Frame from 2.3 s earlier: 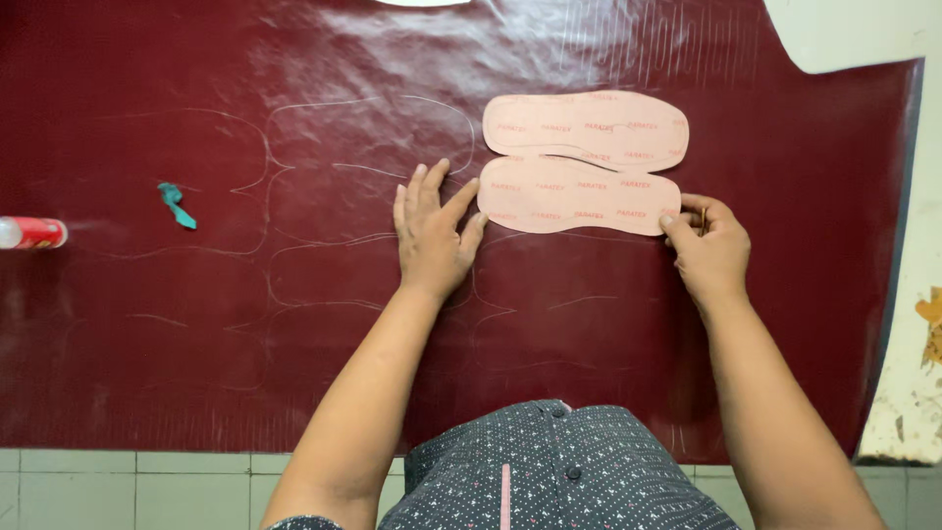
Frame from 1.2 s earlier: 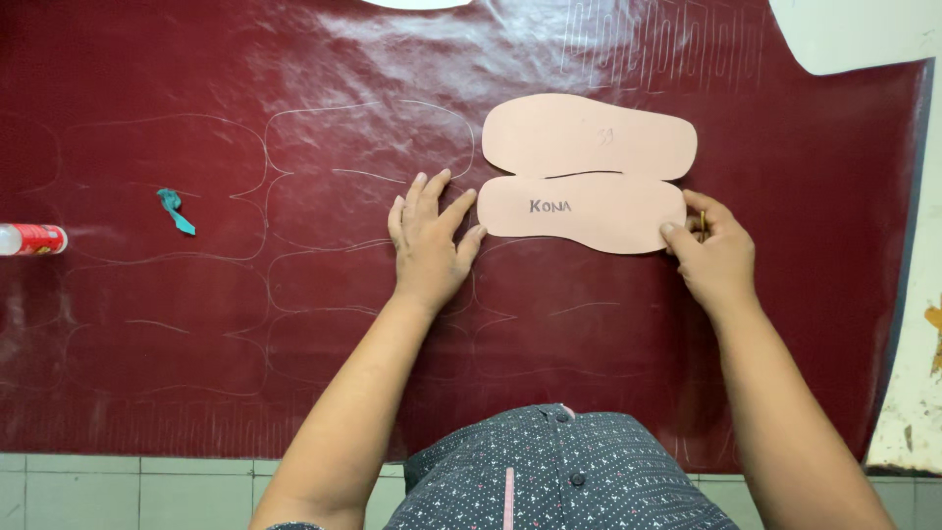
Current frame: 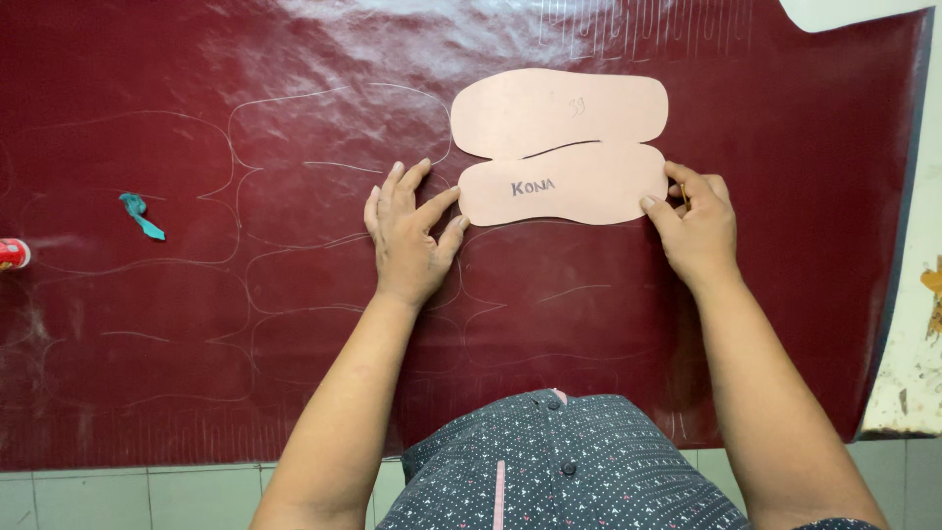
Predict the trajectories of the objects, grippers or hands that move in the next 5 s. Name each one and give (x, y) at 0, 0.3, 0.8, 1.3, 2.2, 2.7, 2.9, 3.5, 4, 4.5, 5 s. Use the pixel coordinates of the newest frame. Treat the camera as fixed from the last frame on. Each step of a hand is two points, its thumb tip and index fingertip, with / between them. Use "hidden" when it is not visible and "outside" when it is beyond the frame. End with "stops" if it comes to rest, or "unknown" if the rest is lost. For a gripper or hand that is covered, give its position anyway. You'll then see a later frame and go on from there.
thin gold marking pen: (683, 193) (685, 192) (688, 193) (686, 195) (684, 197) (682, 197) (683, 196) (683, 198) (680, 198) (583, 204) (473, 212)
left hand: (467, 220)/(456, 190) (469, 221)/(457, 191) (467, 221)/(442, 192) (466, 222)/(456, 190) (464, 222)/(449, 189) (468, 225)/(472, 199) (481, 216)/(487, 199) (479, 229)/(469, 192) (555, 250)/(566, 209) (584, 266)/(578, 218) (583, 259)/(582, 222)
right hand: (647, 204)/(667, 171) (647, 203)/(668, 170) (647, 202)/(668, 172) (646, 203)/(667, 173) (644, 205)/(666, 172) (643, 204)/(664, 174) (643, 204)/(664, 173) (644, 206)/(664, 175) (644, 207)/(665, 176) (529, 185)/(524, 181) (469, 202)/(476, 199)

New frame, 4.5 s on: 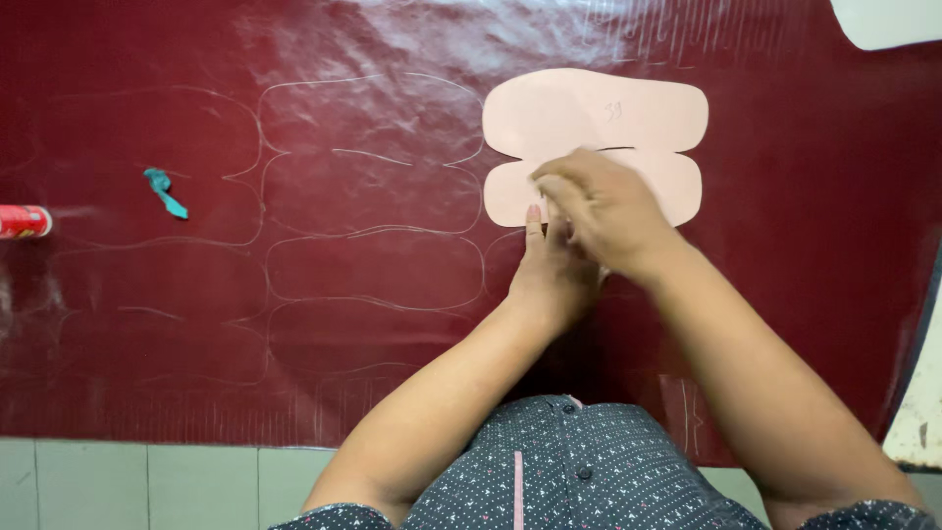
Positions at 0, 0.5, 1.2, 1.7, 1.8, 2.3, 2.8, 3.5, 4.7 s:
thin gold marking pen: (608, 210) (496, 210) (589, 138) (667, 139) (684, 138) (711, 152) (687, 235) hidden (697, 211)
left hand: (602, 273)/(600, 223) (602, 265)/(604, 228) (602, 262)/(614, 212) (595, 252)/(605, 218) (600, 251)/(602, 216) (606, 231)/(599, 213) (638, 179)/(609, 191) (633, 171)/(603, 201) (509, 233)/(501, 205)
right hand: (557, 187)/(551, 182) (494, 200)/(500, 197) (585, 134)/(588, 132) (666, 132)/(669, 135) (686, 132)/(682, 136) (715, 147)/(707, 149) (679, 232)/(685, 232) (513, 250)/(510, 236) (655, 223)/(700, 185)

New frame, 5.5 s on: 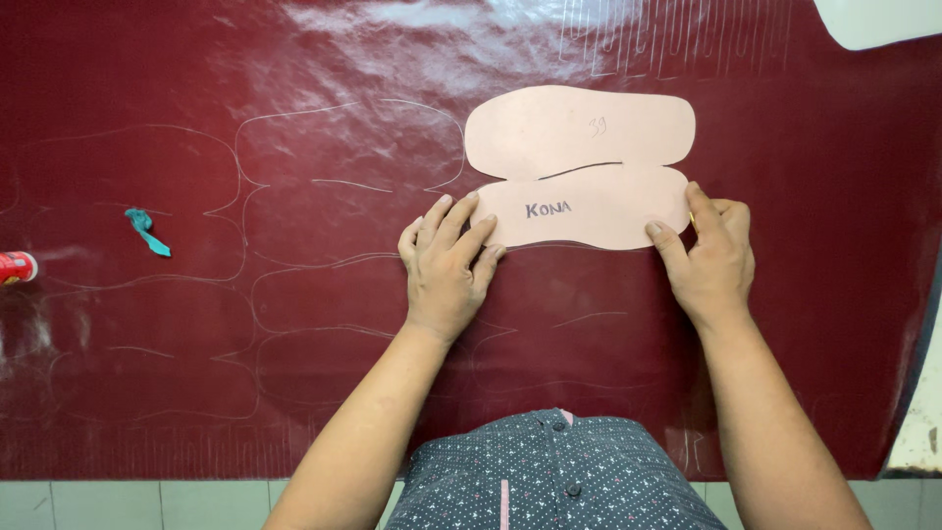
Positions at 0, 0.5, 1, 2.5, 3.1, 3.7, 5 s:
pink double-insole template marked KONA: (581, 168) (579, 167) (581, 167) (580, 169) (577, 169) (531, 314) (486, 349)
thin gold marking pen: (692, 218) (688, 219) hidden (716, 99) (685, 171) (724, 280) (735, 168)
left hand: (500, 250)/(491, 221) (496, 251)/(488, 221) (574, 267)/(570, 212) (574, 272)/(573, 212) (570, 272)/(571, 213) (503, 375)/(502, 342) (461, 414)/(460, 382)
right hand: (650, 230)/(694, 190) (647, 230)/(690, 191) (660, 191)/(661, 186) (701, 96)/(701, 95) (676, 173)/(678, 169) (731, 255)/(698, 260) (727, 154)/(711, 152)

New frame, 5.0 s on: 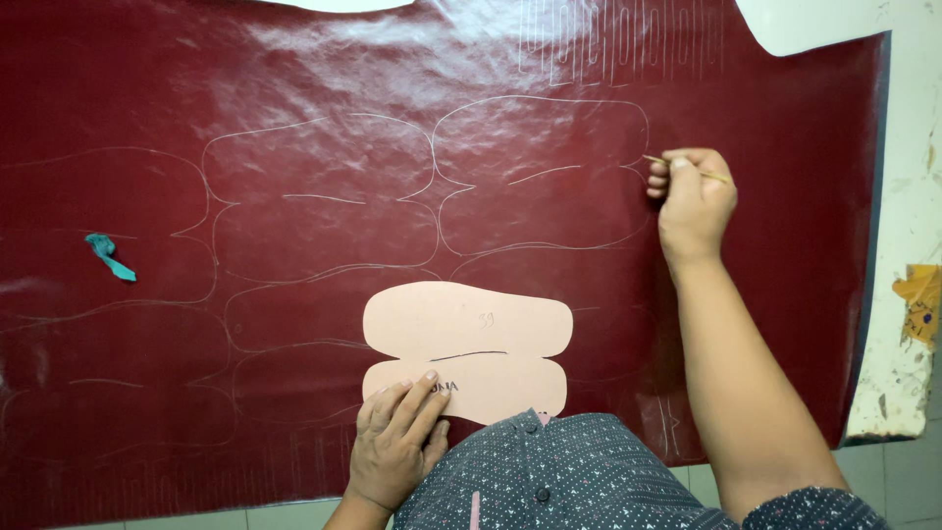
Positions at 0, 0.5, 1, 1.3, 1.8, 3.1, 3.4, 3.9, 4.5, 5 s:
thin gold marking pen: (687, 168) (678, 223) (625, 221) (478, 174) (477, 174) (556, 301) (558, 352) (510, 420) (343, 295) (329, 259)
left hand: (446, 424)/(443, 391) (444, 424)/(441, 391) (448, 422)/(446, 390) (454, 420)/(453, 389) (458, 421)/(458, 391) (198, 383)/(143, 362) (197, 381)/(144, 358) (217, 365)/(159, 343) (206, 409)/(174, 368) (135, 429)/(90, 404)
right hand: (679, 156)/(665, 154) (669, 213)/(660, 207) (611, 212)/(599, 210) (471, 175)/(459, 164) (474, 172)/(462, 170) (548, 291)/(537, 313) (549, 349)/(530, 339) (501, 411)/(488, 406) (336, 305)/(333, 291) (313, 257)/(317, 248)

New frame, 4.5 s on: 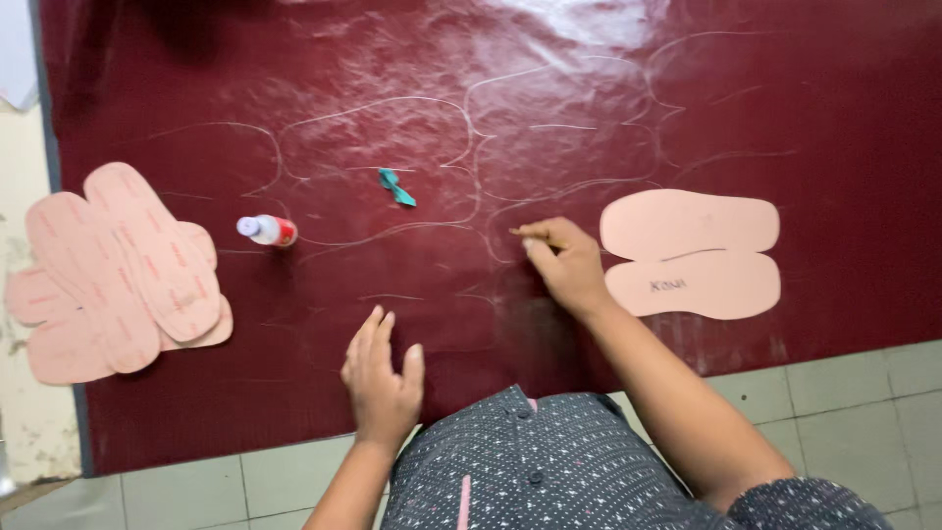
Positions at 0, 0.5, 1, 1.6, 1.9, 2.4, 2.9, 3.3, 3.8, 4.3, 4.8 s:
pink double-insole template marked KONA: (690, 255) (690, 255) (690, 255) (690, 255) (690, 255) (690, 255) (690, 255) (690, 255) (675, 254) (745, 261) (895, 195)
thin gold marking pen: (536, 236) (519, 207) (523, 212) (523, 153) (489, 158) (345, 155) (487, 265) (596, 231) (737, 280) (822, 304) (907, 327)
left hand: (415, 351)/(382, 318) (346, 379)/(308, 357) (348, 387)/(310, 362) (354, 392)/(316, 369) (360, 391)/(322, 367) (373, 388)/(337, 365) (366, 389)/(330, 365) (342, 377)/(306, 357) (396, 352)/(380, 319) (636, 334)/(621, 284) (764, 274)/(753, 226)
right hand: (531, 244)/(524, 234) (507, 205)/(506, 199) (511, 208)/(509, 205) (510, 154)/(509, 150) (470, 163)/(466, 159) (339, 169)/(335, 175) (485, 271)/(468, 251) (577, 251)/(594, 215) (686, 290)/(749, 269) (736, 303)/(782, 271) (904, 326)/(895, 307)

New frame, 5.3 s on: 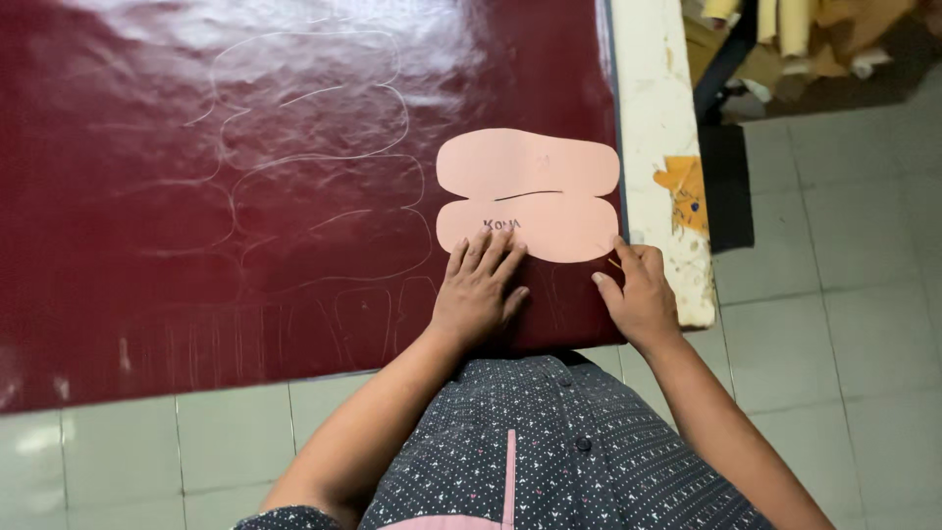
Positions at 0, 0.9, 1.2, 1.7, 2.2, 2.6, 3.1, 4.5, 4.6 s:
pink double-insole template marked KONA: (527, 196) (520, 198) (515, 211) (389, 196) (160, 177) stops
thin gold marking pen: (615, 264) (619, 266) (598, 262) (564, 256) hidden hidden hidden hidden hidden
pink double-insole template with red print: outside outside outside outside outside outside outside (523, 208) (522, 209)
left hand: (525, 291)/(519, 241) (519, 296)/(512, 249) (518, 305)/(511, 259) (416, 279)/(404, 238) (117, 241)/(98, 223) outside outside (422, 312)/(418, 287) (431, 297)/(425, 261)
right hand: (597, 279)/(618, 240) (596, 273)/(614, 237) (600, 245)/(603, 229) (544, 268)/(548, 237) (367, 240)/(372, 213) (387, 243)/(398, 221) (366, 255)/(374, 237) (613, 184)/(628, 164) (602, 214)/(614, 197)

